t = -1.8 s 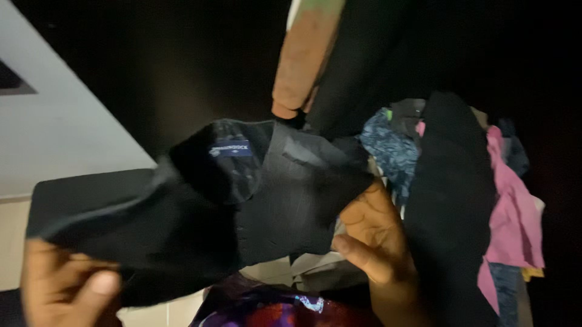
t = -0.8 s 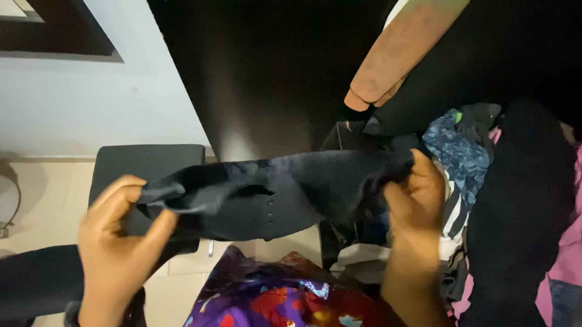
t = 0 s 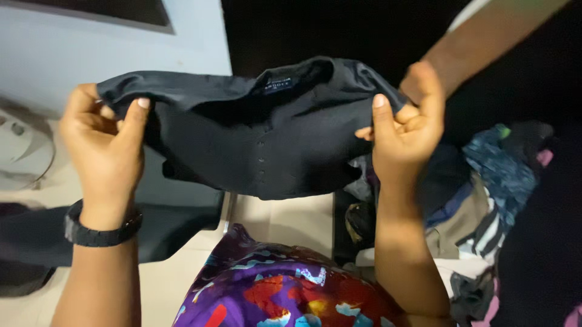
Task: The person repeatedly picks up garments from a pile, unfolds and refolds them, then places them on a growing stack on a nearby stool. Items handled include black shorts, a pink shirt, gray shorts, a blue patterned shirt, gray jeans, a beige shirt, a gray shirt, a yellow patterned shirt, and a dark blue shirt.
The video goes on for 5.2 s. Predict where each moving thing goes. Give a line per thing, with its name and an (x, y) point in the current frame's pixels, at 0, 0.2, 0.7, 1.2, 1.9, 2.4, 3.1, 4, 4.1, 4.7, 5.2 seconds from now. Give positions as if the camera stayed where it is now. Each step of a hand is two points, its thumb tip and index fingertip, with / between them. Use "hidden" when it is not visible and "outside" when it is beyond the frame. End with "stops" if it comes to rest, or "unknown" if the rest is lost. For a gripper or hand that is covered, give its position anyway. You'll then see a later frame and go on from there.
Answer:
black buttoned vest: (259, 132) (221, 146) (71, 191) outside (50, 234) (63, 247) (63, 247) hidden hidden hidden hidden
left hand: (145, 99)/(125, 99) (94, 126)/(84, 123) outside outside (42, 253)/(7, 255) (88, 229)/(67, 221) (125, 199)/(152, 176) (429, 217)/(446, 210) (465, 227)/(483, 221) outside outside
right hand: (381, 100)/(403, 78) (319, 95)/(319, 94) (127, 113)/(128, 111) outside (43, 255)/(21, 237) (89, 235)/(85, 228) (195, 179)/(179, 175) (516, 262)/(462, 220) (559, 279)/(501, 231) outside outside

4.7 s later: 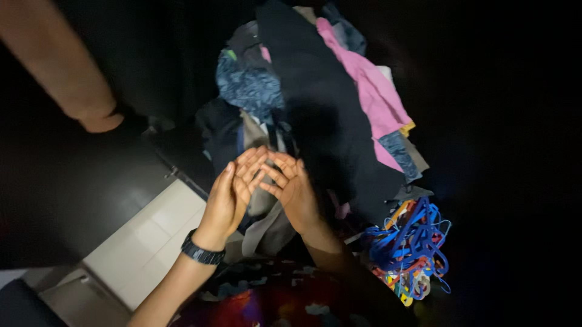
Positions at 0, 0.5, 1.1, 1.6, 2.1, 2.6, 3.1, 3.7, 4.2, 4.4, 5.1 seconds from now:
black trousers: (326, 114) (326, 114) (326, 114) (333, 98) (326, 107) (303, 114) (296, 137) (252, 162) (207, 192) (198, 209) (51, 309)
left hand: (231, 161)/(256, 148) (273, 116)/(294, 114) (293, 89)/(305, 92) (279, 83)/(289, 88) (276, 80)/(286, 88) (252, 112)/(259, 114) (267, 182)/(275, 163) (221, 179)/(219, 170) (177, 227)/(170, 220) (164, 250)/(161, 248) outside
right hand: (302, 161)/(274, 153) (322, 127)/(307, 121) (318, 95)/(317, 92) (317, 108)/(325, 95) (303, 110)/(302, 111) (292, 135)/(296, 128) (270, 141)/(276, 124) (246, 195)/(239, 191) (250, 161)/(244, 136) (225, 193)/(217, 183) (69, 284)/(53, 263)

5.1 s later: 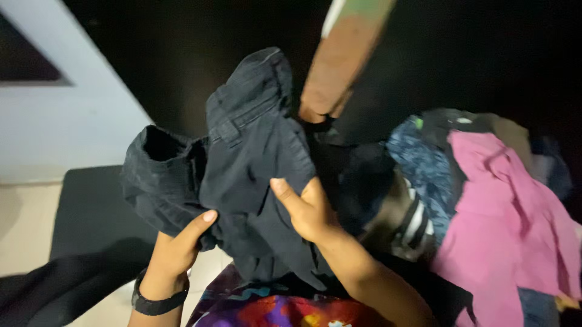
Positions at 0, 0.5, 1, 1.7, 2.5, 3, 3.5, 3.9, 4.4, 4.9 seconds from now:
black trousers: (246, 186) (128, 180) outside outside outside outside stops
left hand: (210, 215)/(206, 190) (114, 233)/(114, 240) outside outside outside outside outside (4, 164)/(72, 148) (142, 151)/(190, 144) (263, 153)/(295, 153)
right hand: (276, 181)/(272, 161) (143, 167)/(139, 143) outside outside outside outside outside (101, 144)/(93, 144) (229, 152)/(210, 139) (359, 171)/(322, 150)

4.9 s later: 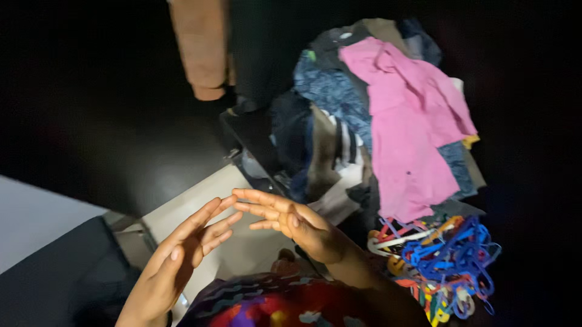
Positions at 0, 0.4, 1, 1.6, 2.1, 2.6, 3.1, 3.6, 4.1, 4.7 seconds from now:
pink shirt: (414, 123) (414, 123) (414, 123) (414, 123) (413, 111) (403, 118) (373, 142) (326, 159) (300, 154) (225, 192)
left hand: (179, 239)/(218, 204) (258, 193)/(285, 173) (337, 149)/(356, 146) (398, 108)/(411, 110) (386, 108)/(394, 107) (381, 82)/(389, 73) (350, 122)/(366, 104) (310, 146)/(325, 123) (276, 164)/(275, 151) (213, 198)/(198, 173)
right hand: (291, 212)/(244, 191) (363, 187)/(315, 167) (393, 169)/(374, 152) (417, 123)/(413, 116) (407, 108)/(423, 108) (368, 143)/(375, 133) (427, 118)/(449, 108) (359, 157)/(347, 146) (360, 166)/(354, 152) (281, 218)/(281, 220)

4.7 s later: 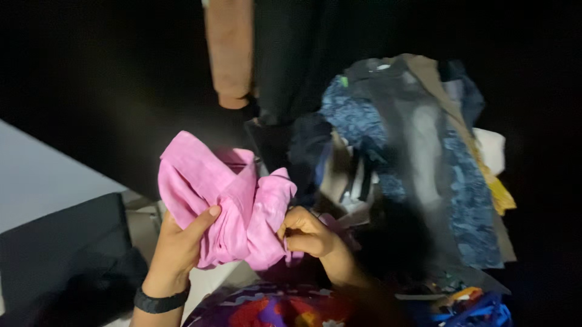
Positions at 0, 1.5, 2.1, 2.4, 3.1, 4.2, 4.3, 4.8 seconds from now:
pink shirt: (232, 204) outside outside outside outside stops
left hand: (216, 211)/(206, 181) outside outside outside outside outside/(1, 256) outside/(23, 242) (100, 199)/(146, 181)
right hand: (286, 242)/(285, 246) outside outside outside outside (37, 224)/(22, 236) (61, 213)/(41, 222) (188, 174)/(163, 170)

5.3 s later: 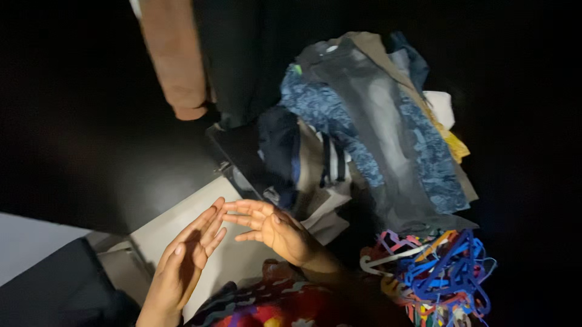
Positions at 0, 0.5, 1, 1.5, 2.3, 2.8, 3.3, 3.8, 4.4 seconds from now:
faded gray jeans: (382, 132) (382, 132) (382, 132) (382, 132) (390, 112) (348, 116) (332, 129) (315, 138) (300, 131)
left hand: (182, 240)/(214, 209) (257, 190)/(284, 175) (314, 158)/(339, 155) (357, 125)/(378, 132) (356, 130)/(362, 116) (333, 91)/(337, 91) (304, 148)/(315, 141) (299, 182)/(303, 177) (281, 132)/(298, 126)
right hand: (274, 214)/(237, 204) (345, 195)/(307, 176) (382, 184)/(358, 164) (417, 163)/(398, 149) (410, 141)/(409, 138) (333, 188)/(330, 185) (379, 110)/(400, 101) (360, 112)/(364, 106) (312, 176)/(324, 137)

